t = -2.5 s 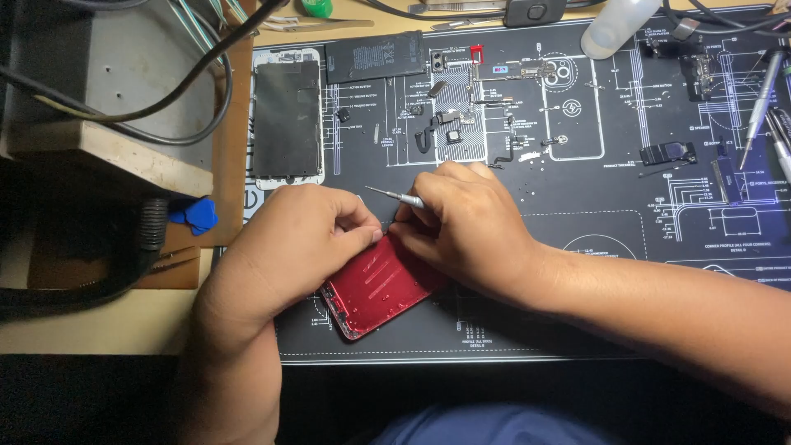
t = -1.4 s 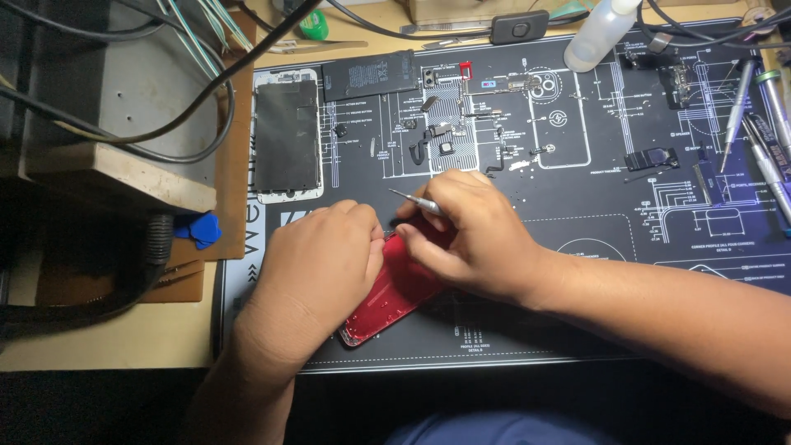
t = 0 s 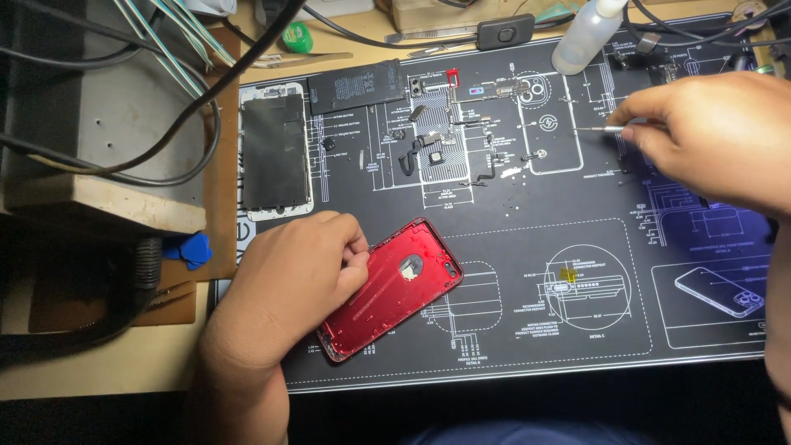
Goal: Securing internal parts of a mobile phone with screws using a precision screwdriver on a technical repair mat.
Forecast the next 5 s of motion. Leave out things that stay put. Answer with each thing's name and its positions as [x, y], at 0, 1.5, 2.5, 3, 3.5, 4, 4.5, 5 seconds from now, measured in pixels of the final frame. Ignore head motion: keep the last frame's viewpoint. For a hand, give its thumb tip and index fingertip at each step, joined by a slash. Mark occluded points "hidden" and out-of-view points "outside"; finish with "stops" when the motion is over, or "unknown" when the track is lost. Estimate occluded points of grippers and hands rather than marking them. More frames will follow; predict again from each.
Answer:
silver precision screwdriver: [628, 130] [605, 153] [588, 216] [589, 210] [579, 208] stops
right hand: [627, 128]/[620, 130] [605, 164]/[587, 160] [591, 219]/[562, 234] [591, 218]/[558, 227] [583, 218]/[546, 220] stops

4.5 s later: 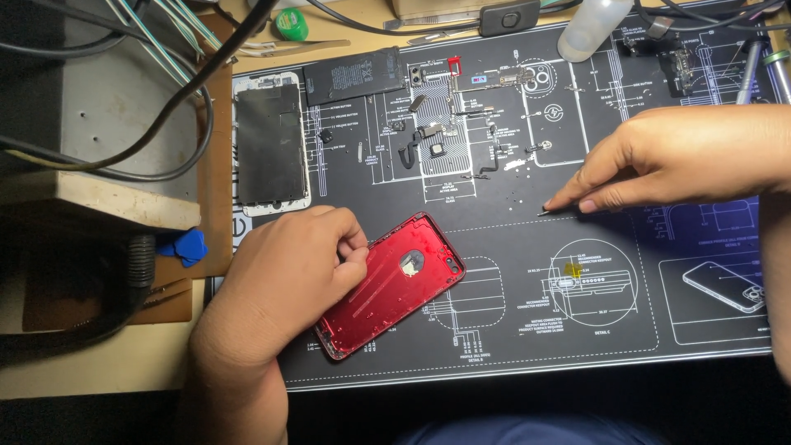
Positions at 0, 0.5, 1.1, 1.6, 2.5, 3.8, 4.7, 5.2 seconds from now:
silver precision screwdriver: [586, 200] [586, 200] [553, 195] [426, 246] [401, 275] [397, 278] stops
left hand: [346, 257]/[349, 262] [347, 259]/[351, 266] [348, 254]/[347, 264] [335, 256]/[335, 269] [339, 262]/[334, 272] [339, 268]/[336, 272] stops
right hand: [588, 212]/[551, 214] [591, 213]/[551, 213] [560, 207]/[509, 197] [436, 265]/[407, 229] [426, 292]/[390, 259] [422, 288]/[387, 261] [408, 288]/[389, 262] [414, 288]/[393, 267]

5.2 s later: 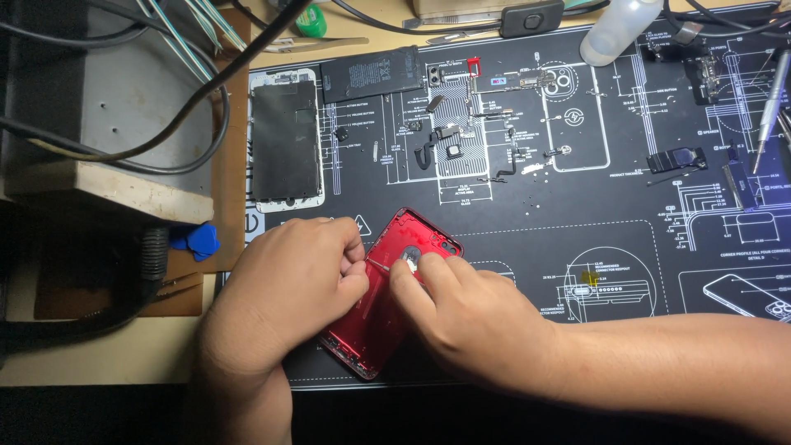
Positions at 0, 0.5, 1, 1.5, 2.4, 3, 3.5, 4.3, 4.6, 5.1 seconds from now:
silver precision screwdriver: [410, 282] [411, 281] [409, 279] [407, 277] [410, 277] [408, 280] [408, 278] [408, 280] [407, 279] [439, 258]
right hand: [427, 290]/[407, 268] [418, 284]/[426, 288] [423, 299]/[417, 284] [424, 296]/[407, 270] [411, 290]/[398, 266] [417, 300]/[403, 278] [424, 291]/[414, 277] [424, 296]/[410, 284] [423, 294]/[408, 271] [451, 280]/[422, 245]

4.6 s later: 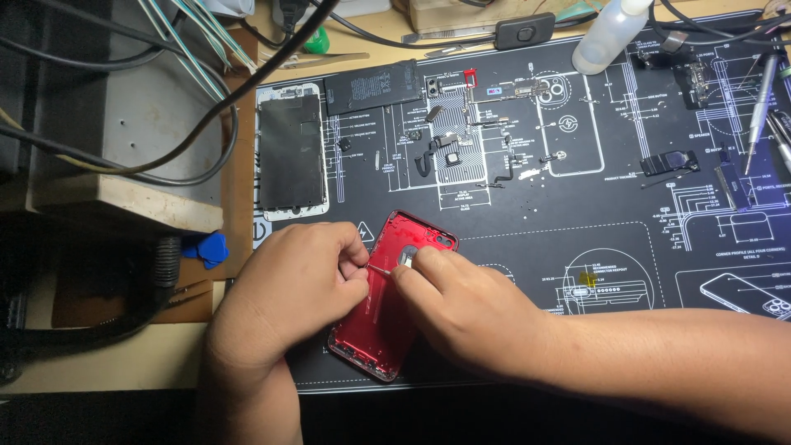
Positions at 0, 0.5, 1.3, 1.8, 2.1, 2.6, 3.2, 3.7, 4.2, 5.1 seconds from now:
silver precision screwdriver: [409, 283] [438, 262] [620, 150] [616, 146] [560, 172] [437, 242] [428, 227] [436, 214] stops
right hand: [424, 298]/[410, 276] [450, 283]/[422, 249] [612, 156]/[635, 169] [607, 154]/[638, 165] [549, 185]/[543, 169] [439, 238]/[426, 243] [419, 234]/[415, 227] [424, 220]/[417, 207] [426, 221]/[417, 207] [426, 224]/[421, 213]

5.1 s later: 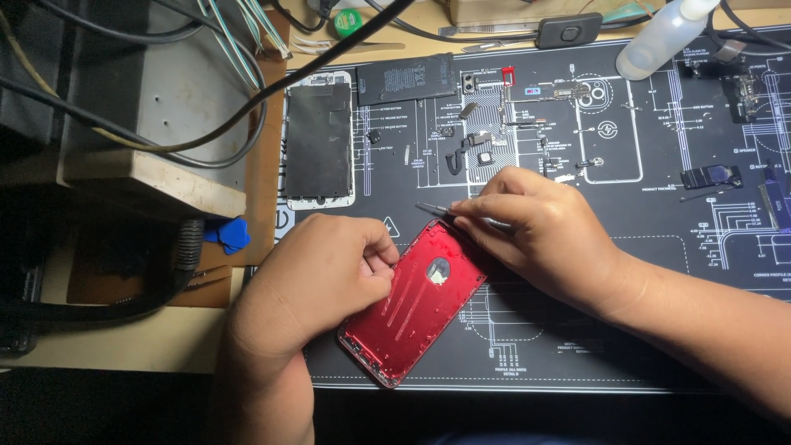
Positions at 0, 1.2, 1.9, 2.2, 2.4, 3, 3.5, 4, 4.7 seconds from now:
red phone back housing: [413, 303] [404, 295] [404, 294] [404, 295] [404, 295] [403, 294] [404, 294] [405, 296] [399, 291]
silver precision screwdriver: [468, 216] [439, 271] [431, 282] [427, 285] [425, 285] [424, 284] [433, 278] [456, 249] [484, 206]
left hand: [369, 265]/[389, 270] [366, 261]/[385, 261] [372, 263]/[385, 262] [370, 264]/[384, 262] [370, 261]/[385, 263] [371, 259]/[384, 262] [372, 260]/[383, 264] [373, 261]/[382, 267] [361, 270]/[385, 255]
right hand: [458, 224]/[454, 212] [453, 290]/[434, 261] [449, 300]/[424, 270] [441, 304]/[417, 274] [440, 305]/[418, 273] [437, 303]/[413, 272] [440, 297]/[417, 266] [463, 257]/[444, 241] [496, 208]/[481, 197]

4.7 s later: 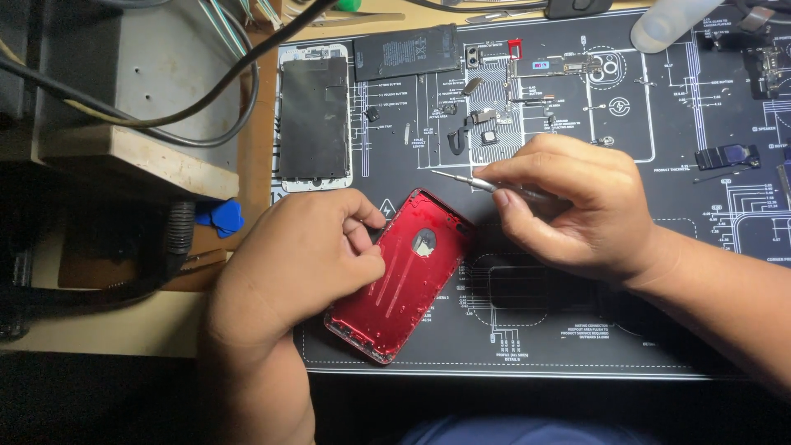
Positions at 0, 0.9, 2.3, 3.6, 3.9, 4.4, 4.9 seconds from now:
red phone back housing: [398, 276] [374, 246] [413, 286] stops
silver precision screwdriver: [487, 187] [482, 196] [471, 227] [467, 239] stops
left hand: [358, 254]/[383, 238] [363, 233]/[368, 218] [394, 248]/[410, 232] [404, 250]/[402, 248] stops
right hand: [499, 188]/[484, 177] [491, 201]/[472, 189] [483, 225]/[468, 226] [473, 242]/[453, 233] [470, 244]/[451, 233] stops

